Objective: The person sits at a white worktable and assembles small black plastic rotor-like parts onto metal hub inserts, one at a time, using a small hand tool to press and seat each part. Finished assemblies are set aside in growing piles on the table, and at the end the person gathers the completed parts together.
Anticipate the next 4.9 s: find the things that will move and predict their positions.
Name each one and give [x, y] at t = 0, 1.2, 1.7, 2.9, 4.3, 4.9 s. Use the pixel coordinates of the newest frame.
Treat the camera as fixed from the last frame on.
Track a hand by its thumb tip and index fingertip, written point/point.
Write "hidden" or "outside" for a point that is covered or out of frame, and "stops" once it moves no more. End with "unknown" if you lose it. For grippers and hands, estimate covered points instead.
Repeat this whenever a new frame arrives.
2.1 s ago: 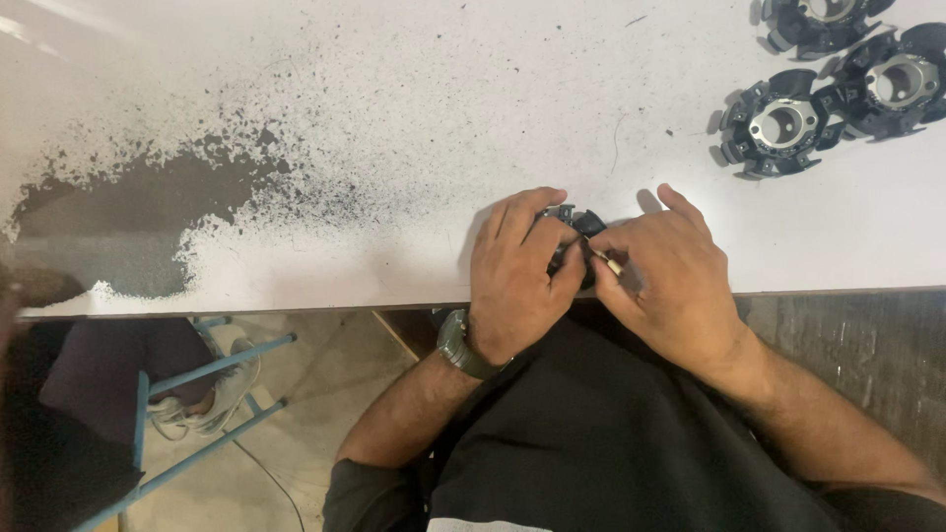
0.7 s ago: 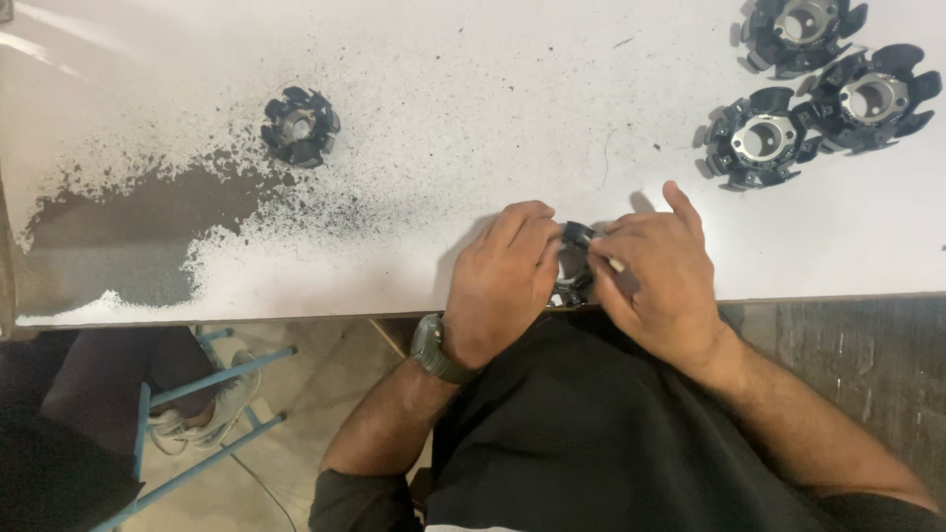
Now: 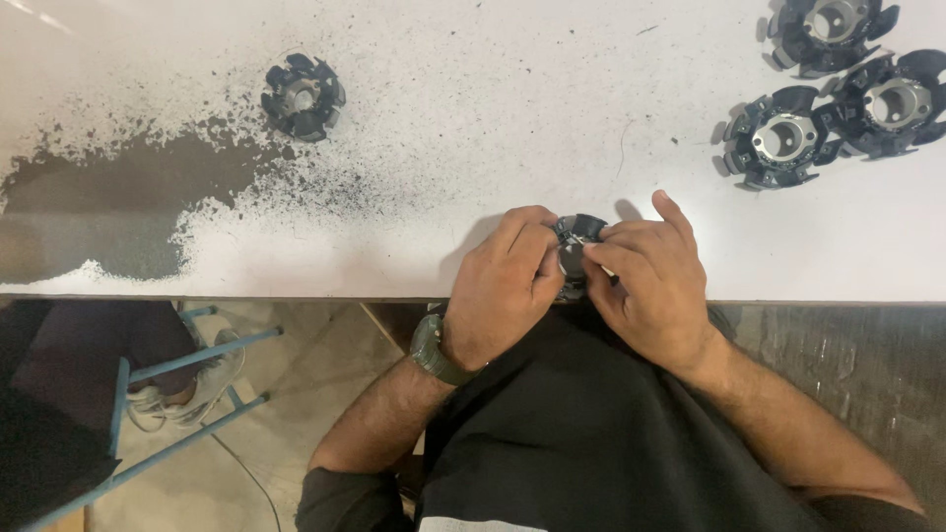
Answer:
small blade tool with yellow taped handle: [600, 263] [691, 220] [628, 244] [603, 260] [617, 268] [598, 263]
black rotor with metal hub: [573, 257] [699, 57] stops
black rotor with metal hub: [303, 98] [464, 179] [572, 248] [563, 246] [575, 261] [568, 260]
left hand: [552, 254]/[548, 243] [500, 225]/[456, 117] [575, 232]/[552, 233] [565, 248]/[558, 241] [565, 238]/[563, 214] [550, 253]/[547, 235]
right hand: [592, 256]/[590, 247] [686, 221]/[704, 213] [614, 244]/[624, 228] [593, 259]/[598, 245] [600, 262]/[607, 249] [587, 260]/[591, 252]

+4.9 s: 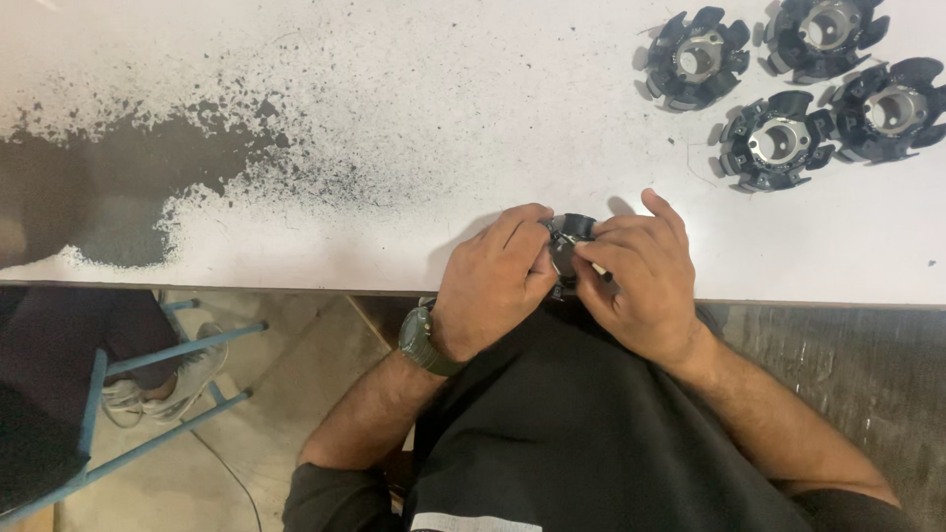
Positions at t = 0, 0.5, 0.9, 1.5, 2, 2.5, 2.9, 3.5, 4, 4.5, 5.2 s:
small blade tool with yellow taped handle: [591, 260] [731, 222] [683, 236] [683, 236] [683, 236] [683, 236] [820, 155] [602, 245] [671, 199] [692, 196] [688, 208]
black rotor with metal hub: [563, 256] [585, 243] [626, 76] outside outside outside outside hidden hidden hidden hidden
black rotor with metal hub: [774, 142] [774, 142] [774, 142] [884, 97] hidden hidden hidden hidden hidden hidden hidden
black rotor with metal hub: [888, 111] [888, 111] [888, 111] outside hidden hidden hidden hidden hidden hidden hidden
left hand: [544, 249]/[542, 232] [588, 286]/[551, 177] [658, 138]/[628, 5] [814, 78]/outside outside [702, 210]/[725, 140] outside [562, 338]/[584, 281] [379, 169]/[330, 107] [448, 354]/[451, 298] [216, 51]/[144, 9]
right hand: [580, 257]/[585, 249] [710, 229]/[738, 219] [708, 226]/[739, 194] [791, 151]/[872, 114] [899, 228]/outside [698, 269]/[711, 226] [804, 169]/[812, 154] [615, 245]/[599, 220] [680, 205]/[681, 199] [696, 207]/[714, 194] [686, 218]/[706, 192]

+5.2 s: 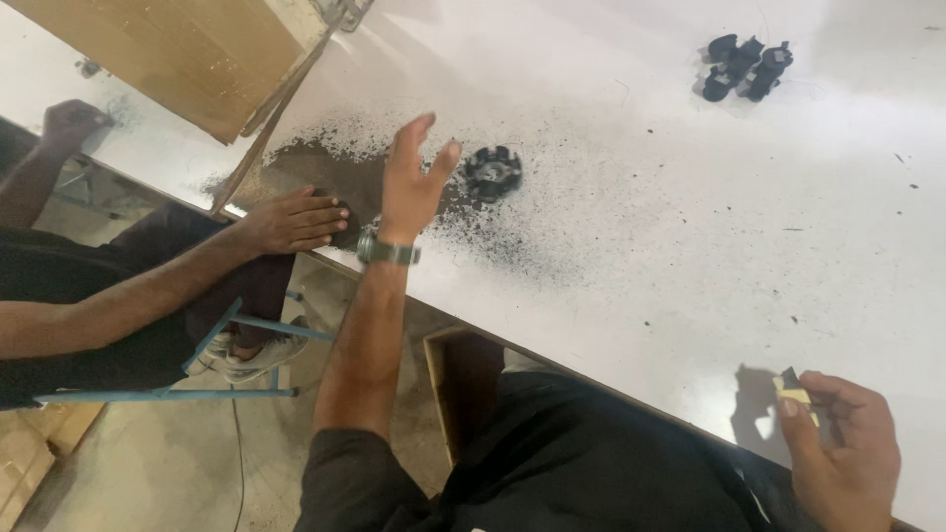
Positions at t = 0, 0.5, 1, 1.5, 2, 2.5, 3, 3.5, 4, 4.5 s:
small blade tool with yellow taped handle: [794, 393] [797, 399] [773, 398] [782, 399] [712, 401] [708, 399] [716, 399] [706, 395] [721, 393] [698, 405]
black rotor with metal hub: [491, 173] [623, 197] [664, 363] [663, 367] [670, 373] [670, 378] [678, 380] [677, 375] [665, 370] [669, 383]
left hand: [466, 138]/[433, 101] [623, 234]/[651, 143] [674, 417]/[652, 305] [670, 370]/[678, 346] [675, 374]/[677, 358] [675, 385]/[678, 372] [677, 372]/[673, 364] [680, 370]/[673, 361] [664, 356]/[670, 345] [668, 360]/[676, 345]
right hand: [788, 405]/[815, 389] [790, 408]/[810, 388] [754, 413]/[782, 405] [772, 416]/[795, 393] [701, 406]/[719, 389] [698, 394]/[708, 380] [705, 399]/[721, 383] [698, 398]/[707, 385] [709, 385]/[726, 374] [686, 398]/[700, 387]

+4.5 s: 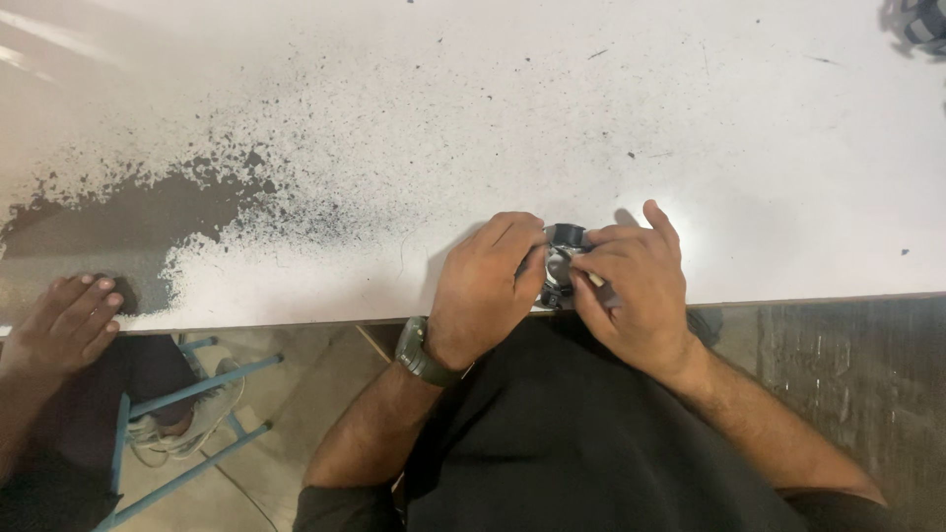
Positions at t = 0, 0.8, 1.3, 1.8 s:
small blade tool with yellow taped handle: [590, 275] [571, 258] [593, 121] [593, 121]
black rotor with metal hub: [559, 266] [555, 268] [569, 263] outside
left hand: [541, 251]/[542, 234] [532, 275]/[531, 269] [452, 242]/[444, 226] [504, 244]/[479, 189]
right hand: [578, 274]/[581, 260] [577, 274]/[575, 264] [552, 318]/[570, 290] [908, 209]/outside

